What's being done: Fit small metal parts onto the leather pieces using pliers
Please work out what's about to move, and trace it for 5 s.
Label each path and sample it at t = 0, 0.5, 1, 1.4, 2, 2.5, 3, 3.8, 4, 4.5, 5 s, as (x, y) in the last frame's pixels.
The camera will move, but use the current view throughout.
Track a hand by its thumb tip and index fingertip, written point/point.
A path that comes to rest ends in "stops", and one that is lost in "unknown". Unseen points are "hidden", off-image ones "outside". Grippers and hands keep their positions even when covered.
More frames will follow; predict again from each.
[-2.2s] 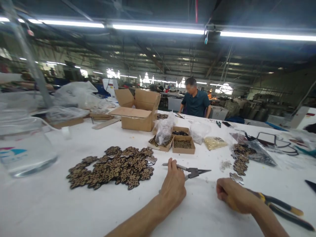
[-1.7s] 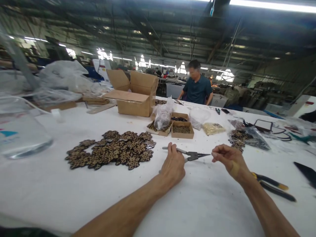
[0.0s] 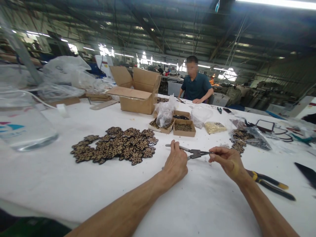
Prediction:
left hand: (182, 165)/(186, 160) (182, 167)/(186, 161) (181, 163)/(184, 160) (181, 164)/(185, 160) (181, 163)/(183, 160) (180, 164)/(182, 159) (179, 159)/(180, 156) (179, 153)/(181, 152) (178, 153)/(180, 153) (179, 156)/(181, 154) (180, 156)/(181, 154)

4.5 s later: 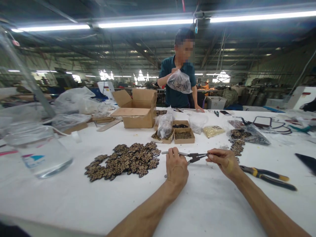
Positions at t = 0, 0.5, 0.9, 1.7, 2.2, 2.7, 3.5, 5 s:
left hand: (180, 162)/(182, 160) (181, 162)/(182, 160) (183, 161)/(182, 160) (184, 171)/(184, 166) (184, 172)/(185, 163) (183, 170)/(184, 163) (183, 170)/(184, 163) (187, 178)/(188, 168)

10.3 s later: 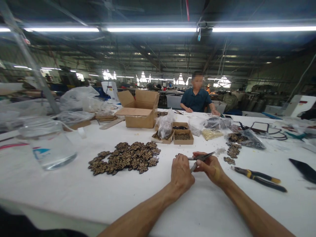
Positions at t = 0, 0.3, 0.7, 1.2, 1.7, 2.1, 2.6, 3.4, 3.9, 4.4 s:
grey metal pliers: (201, 158) (204, 159) (208, 157) (204, 157) (204, 157) (202, 158) (200, 158) (200, 158) (200, 159) (199, 161)
left hand: (187, 173)/(189, 165) (193, 175)/(192, 163) (193, 179)/(193, 163) (189, 176)/(189, 161) (188, 175)/(189, 162) (185, 174)/(188, 161) (183, 173)/(185, 160) (184, 173)/(185, 160) (183, 173)/(185, 160) (185, 171)/(186, 159)
right hand: (200, 162)/(197, 153) (199, 154)/(196, 159) (205, 150)/(202, 152) (217, 150)/(216, 149) (218, 152)/(216, 151) (217, 153)/(215, 152) (215, 156)/(213, 151) (215, 157)/(213, 152) (214, 157)/(213, 153) (213, 157)/(213, 155)

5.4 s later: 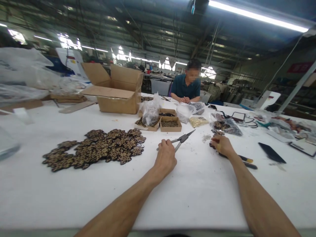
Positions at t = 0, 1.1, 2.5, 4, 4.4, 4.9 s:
grey metal pliers: (183, 138) (184, 141) (187, 145) (191, 147) (189, 146) (188, 144)
left hand: (169, 157)/(172, 146) (169, 158)/(172, 148) (168, 161)/(175, 149) (172, 164)/(178, 151) (171, 164)/(177, 151) (171, 163)/(177, 149)
right hand: (212, 142)/(211, 141) (204, 147)/(205, 147) (204, 142)/(205, 140) (206, 145)/(204, 141) (204, 144)/(202, 140) (204, 140)/(201, 137)

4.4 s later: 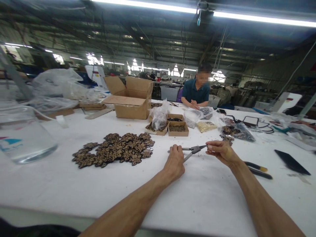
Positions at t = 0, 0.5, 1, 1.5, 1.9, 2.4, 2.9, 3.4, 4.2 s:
left hand: (178, 166)/(183, 154) (178, 165)/(183, 152) (178, 165)/(183, 151) (178, 165)/(183, 151) (178, 165)/(183, 150) (178, 165)/(183, 152) (177, 164)/(182, 153) (177, 164)/(183, 152) (178, 166)/(181, 140)

